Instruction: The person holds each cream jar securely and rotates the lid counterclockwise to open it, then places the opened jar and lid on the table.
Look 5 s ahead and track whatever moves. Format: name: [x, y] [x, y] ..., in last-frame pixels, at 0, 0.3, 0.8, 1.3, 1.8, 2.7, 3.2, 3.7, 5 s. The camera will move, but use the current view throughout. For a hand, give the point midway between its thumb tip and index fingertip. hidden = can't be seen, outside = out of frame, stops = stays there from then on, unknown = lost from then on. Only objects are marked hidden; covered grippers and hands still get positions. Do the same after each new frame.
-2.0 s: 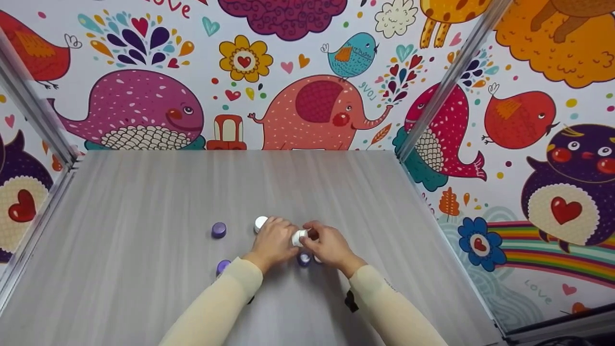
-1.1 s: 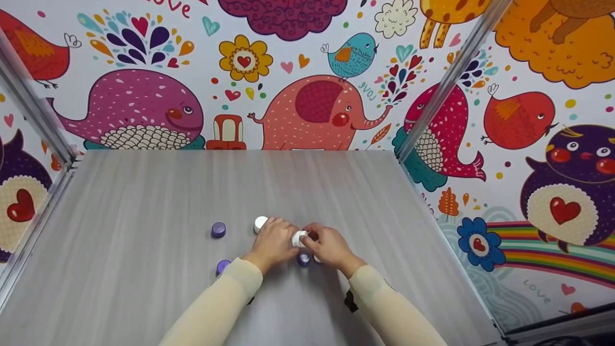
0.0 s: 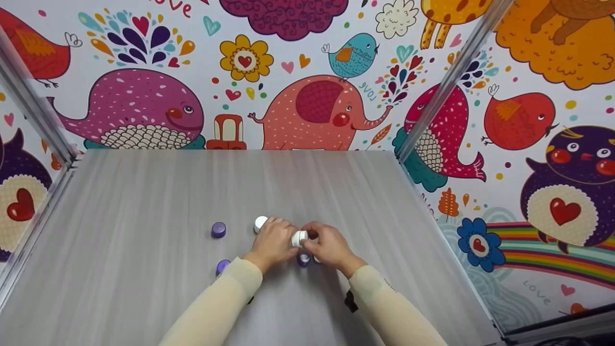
white jar lid: [302, 236] [303, 237] [302, 237] [302, 237] [305, 236] [314, 234] [317, 233] [314, 235] [317, 238]
right hand: [302, 241] [302, 241] [301, 241] [301, 241] [303, 242] [314, 239] [316, 238] [315, 240] [318, 244]

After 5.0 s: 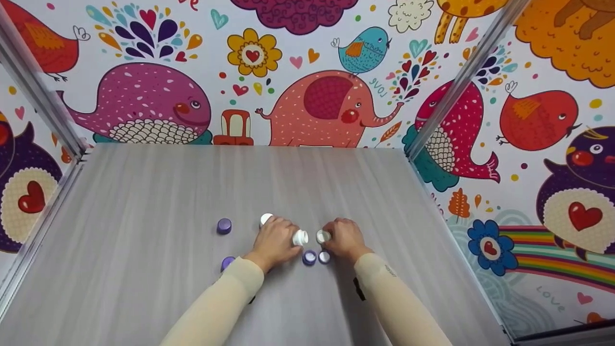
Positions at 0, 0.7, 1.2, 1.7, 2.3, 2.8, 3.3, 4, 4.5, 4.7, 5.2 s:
left hand: [298, 244] [303, 241] [304, 241] [306, 241] [307, 239] [306, 239] [306, 239] [296, 234] [263, 228] stops

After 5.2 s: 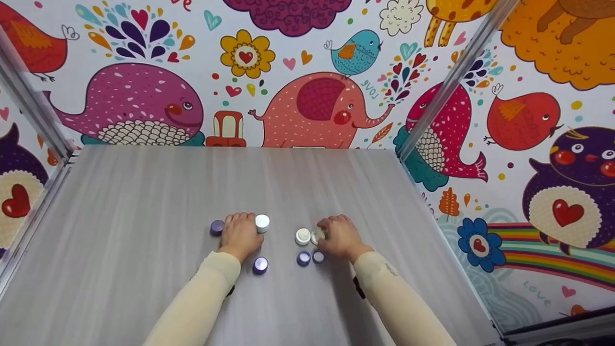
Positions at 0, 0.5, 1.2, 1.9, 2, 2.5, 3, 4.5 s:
white cream jar: [261, 227] [262, 226] [262, 226] [269, 232] [269, 232] [272, 234] stops
white jar lid: [261, 221] [262, 220] [263, 221] [271, 227] [272, 228] [277, 230] stops
left hand: [257, 231] [258, 231] [260, 231] [268, 237] [268, 238] [271, 239] stops
right hand: [319, 238] [312, 236] [298, 237] [277, 234] [275, 234] [277, 236] stops

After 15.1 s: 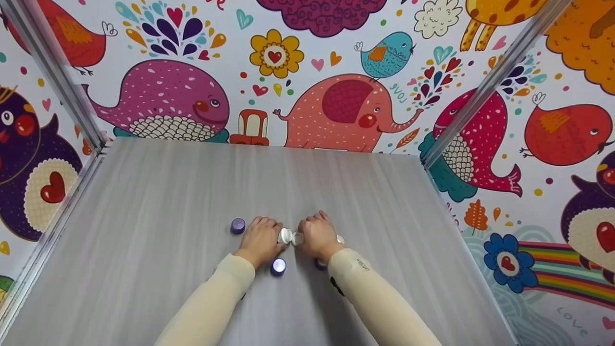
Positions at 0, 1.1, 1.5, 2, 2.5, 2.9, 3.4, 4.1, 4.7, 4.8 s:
left hand: [282, 240] [281, 238] [282, 239] [281, 240] [277, 239] [267, 239] [265, 246] [275, 263] [276, 269] [276, 269]

